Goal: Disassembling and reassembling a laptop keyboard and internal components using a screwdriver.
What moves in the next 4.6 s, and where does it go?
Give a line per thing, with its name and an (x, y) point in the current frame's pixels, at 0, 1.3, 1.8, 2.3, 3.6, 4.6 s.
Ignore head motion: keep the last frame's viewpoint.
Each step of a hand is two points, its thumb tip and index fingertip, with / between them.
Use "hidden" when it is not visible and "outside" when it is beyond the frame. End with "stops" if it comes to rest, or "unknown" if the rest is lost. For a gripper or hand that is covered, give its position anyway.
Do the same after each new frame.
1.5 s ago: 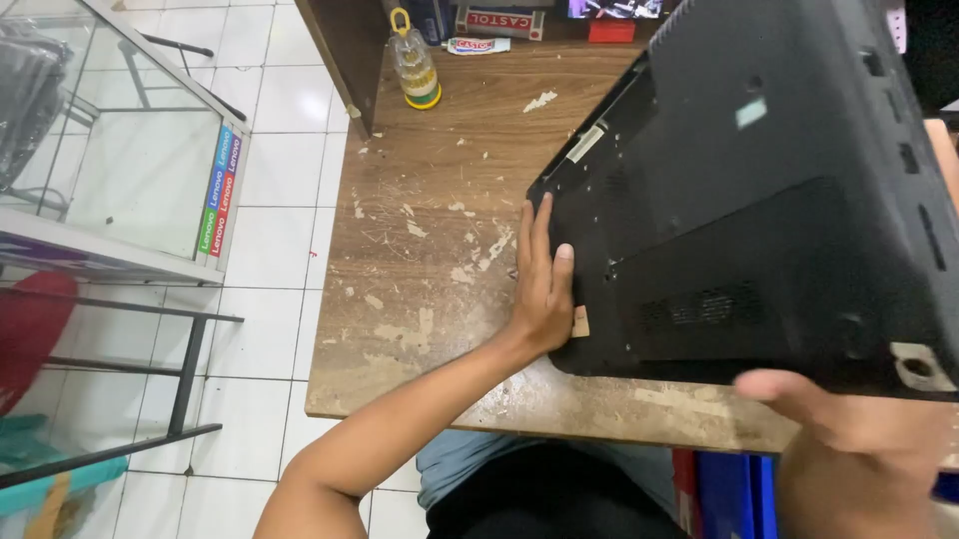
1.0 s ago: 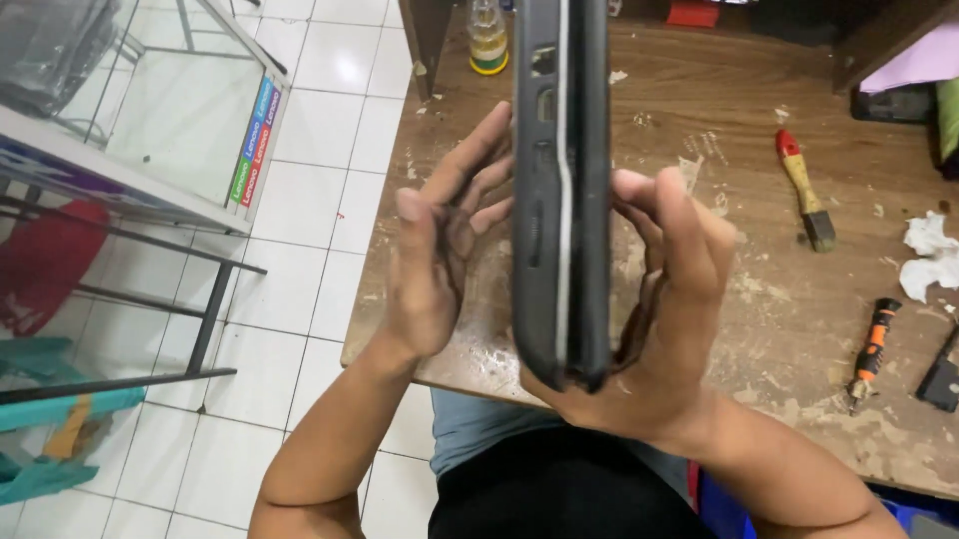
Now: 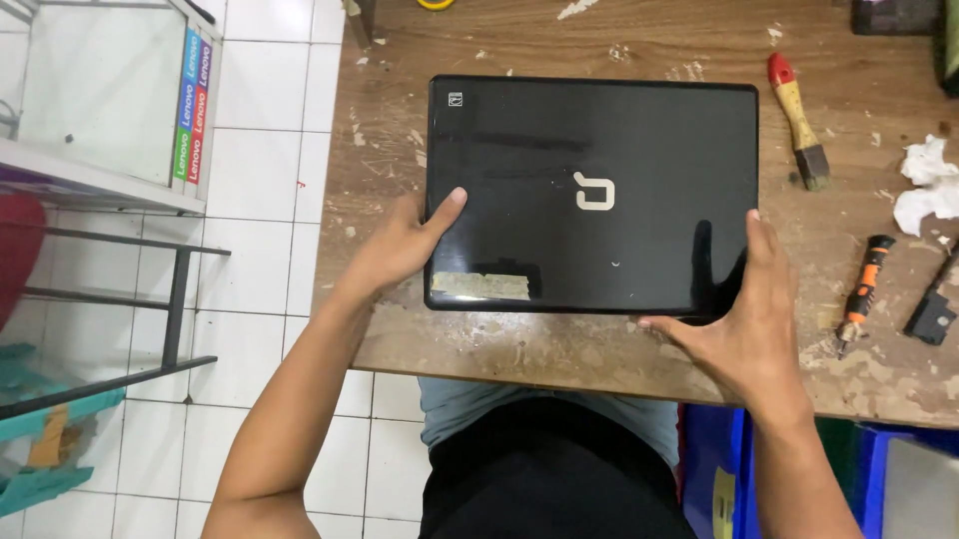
black and silver Compaq laptop: (592, 196) (621, 192) (613, 185) (615, 165) (619, 141) (622, 131)
left hand: (463, 188)/(471, 203) (472, 277)/(475, 241) (482, 269)/(482, 218) (488, 267)/(483, 217) (577, 159)/(546, 103) (583, 157)/(544, 105)
right hand: (646, 322)/(755, 215) (686, 317)/(795, 235) (826, 116)/(913, 83) (850, 61)/(949, 28) outside/(936, 10) outside

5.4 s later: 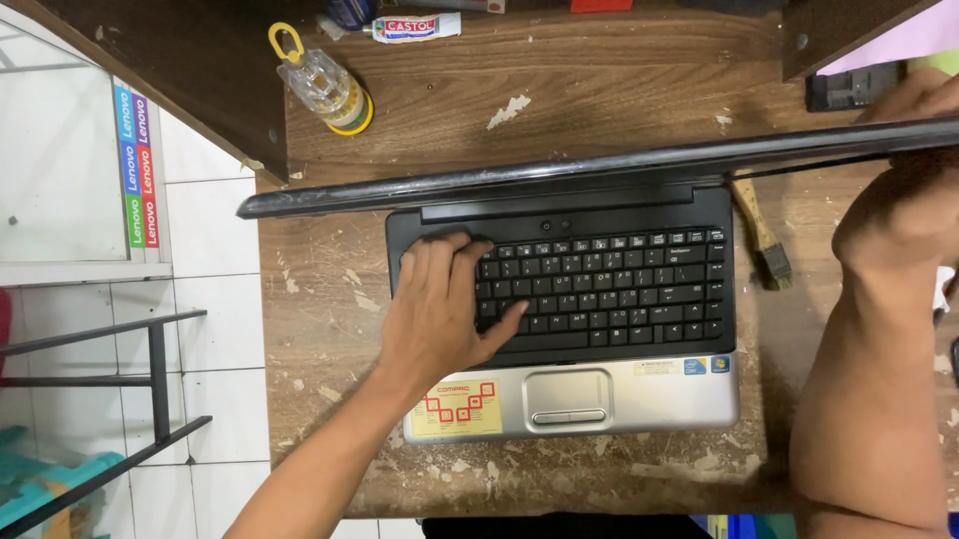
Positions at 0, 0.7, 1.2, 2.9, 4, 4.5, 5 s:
black and silver Compaq laptop: (566, 273) (560, 239) (556, 239) (552, 265) stops
black laptop keyboard: (569, 292) (566, 295) (577, 305) (915, 279) (733, 346) stops
orange and black screwdriver: (828, 392) (828, 392) (828, 392) (828, 392) (664, 323) (452, 358) (416, 377)
left hand: (527, 301)/(481, 247) (526, 300)/(481, 249) (522, 279)/(496, 258) (546, 347)/(571, 309) (373, 352)/(376, 331) (419, 385)/(394, 355) (420, 385)/(394, 353)
right hand: (937, 122)/(901, 150) outside (946, 70)/(951, 5) outside (657, 321)/(703, 280) (458, 359)/(461, 335) (439, 383)/(403, 367)

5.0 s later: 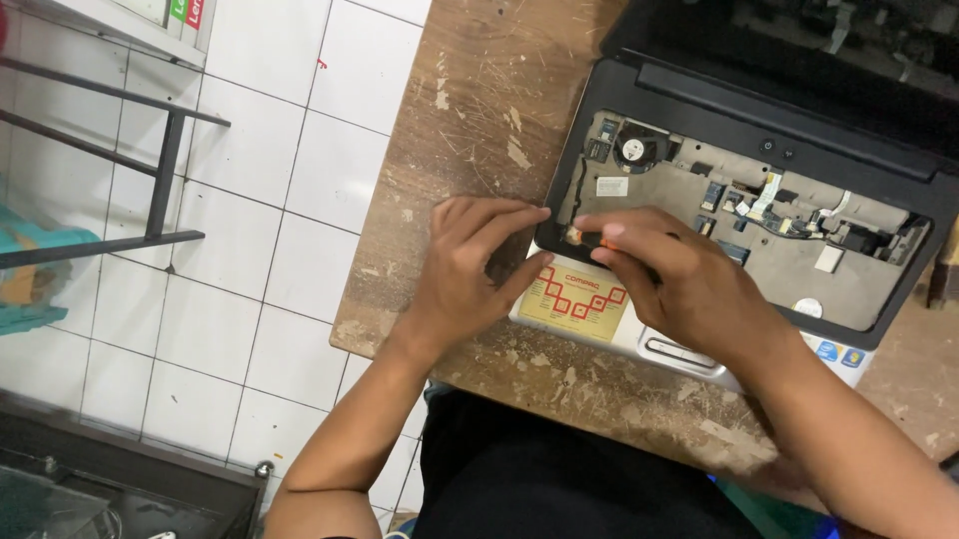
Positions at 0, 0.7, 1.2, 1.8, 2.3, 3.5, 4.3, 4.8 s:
orange and black screwdriver: (602, 240) (550, 230) hidden hidden hidden hidden (535, 228) (652, 212)
left hand: (553, 259)/(545, 213) (562, 262)/(598, 217) (570, 227)/(561, 239) (536, 241)/(562, 243) (530, 233)/(584, 221) (542, 241)/(547, 259) (581, 248)/(586, 231) (555, 164)/(606, 152)
right hand: (601, 260)/(602, 221) (577, 258)/(643, 266) (570, 231)/(612, 286) (587, 242)/(583, 244) (611, 206)/(626, 215) (611, 253)/(589, 241) (559, 252)/(624, 250) (678, 242)/(685, 206)

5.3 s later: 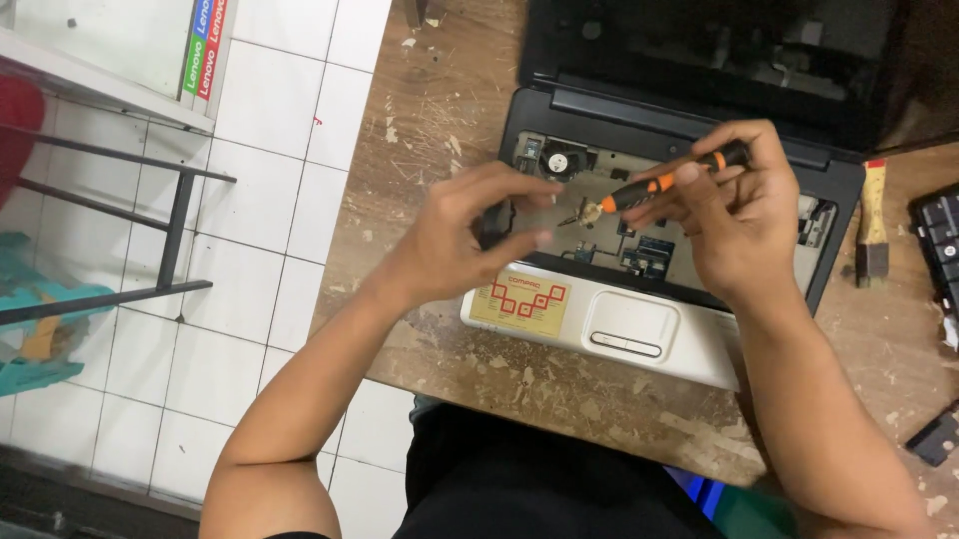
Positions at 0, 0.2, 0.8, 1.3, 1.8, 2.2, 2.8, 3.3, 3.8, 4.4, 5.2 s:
orange and black screwdriver: (659, 183) (698, 199) (768, 227) (759, 231) (772, 227) (768, 236) (785, 231) (793, 231) (887, 204) (816, 199) (793, 206)
left hand: (554, 239)/(556, 192) (616, 259)/(627, 205) (713, 223)/(740, 206) (712, 225)/(714, 223) (689, 214)/(689, 204) (686, 217)/(694, 218) (696, 227)/(692, 209) (698, 233)/(688, 216) (706, 277)/(718, 203) (705, 274)/(704, 207) (731, 246)/(764, 173)
right hand: (687, 166)/(700, 156) (730, 178)/(740, 178) (772, 225)/(801, 218) (764, 222)/(786, 223) (805, 217)/(819, 224) (774, 228)/(804, 232) (792, 234)/(825, 228) (792, 231)/(840, 222) (870, 205)/outside (805, 205)/(878, 163) (773, 228)/(803, 213)

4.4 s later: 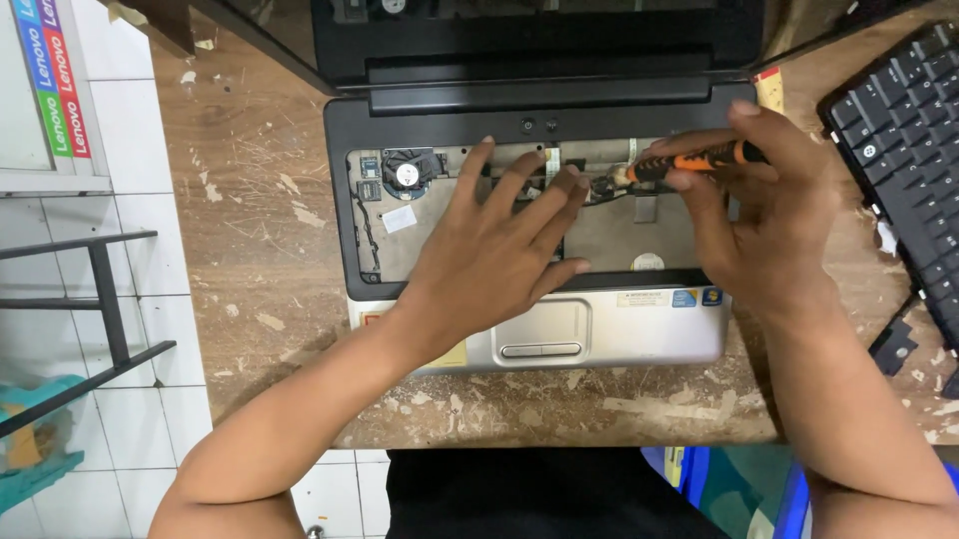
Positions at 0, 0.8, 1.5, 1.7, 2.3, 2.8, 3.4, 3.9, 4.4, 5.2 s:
orange and black screwdriver: (682, 163) (668, 167) (626, 179) hidden hidden hidden (693, 164) (734, 161) (741, 172) (771, 183)
left hand: (594, 266)/(579, 186) (608, 234)/(616, 146) (637, 200)/(632, 180) (598, 186)/(638, 196) (647, 217)/(617, 178) (642, 206)/(630, 188) (650, 194)/(652, 189) (622, 219)/(648, 168) (629, 189)/(634, 176) (631, 198)/(641, 181)
right hand: (678, 167)/(733, 113) (653, 198)/(682, 173) (605, 136)/(718, 179) (626, 182)/(711, 171) (639, 132)/(657, 146) (632, 146)/(695, 161) (641, 166)/(703, 165) (725, 160)/(785, 135) (758, 154)/(810, 163) (794, 168)/(868, 183)

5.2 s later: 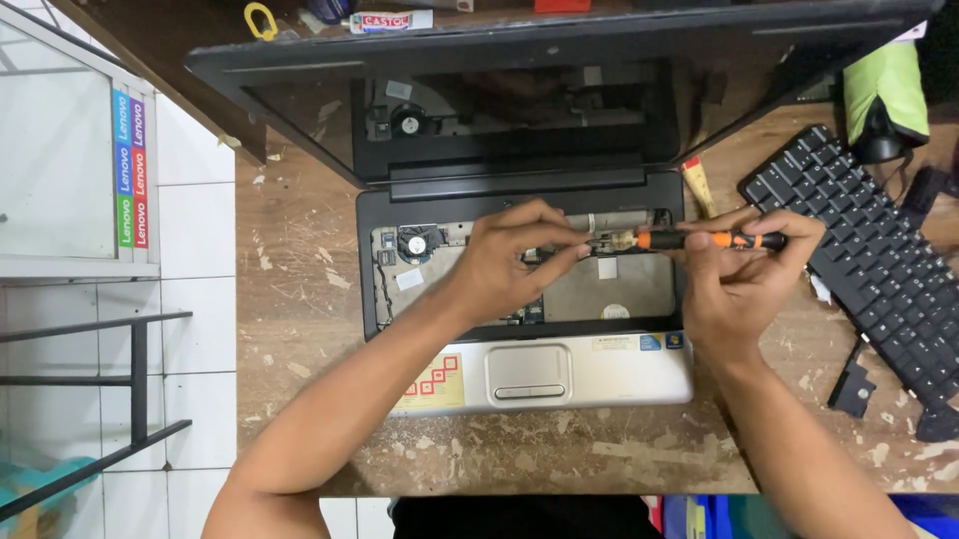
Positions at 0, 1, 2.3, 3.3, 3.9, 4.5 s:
orange and black screwdriver: (689, 240) (669, 256) (582, 265) hidden hidden hidden
left hand: (585, 254)/(591, 241) (574, 289)/(582, 270) (526, 263)/(565, 234) (582, 286)/(572, 288) (565, 287)/(573, 280) (585, 299)/(575, 289)
right hand: (705, 228)/(755, 236) (668, 249)/(726, 233) (568, 286)/(584, 250) (550, 285)/(597, 254) (581, 256)/(607, 254) (549, 256)/(622, 273)

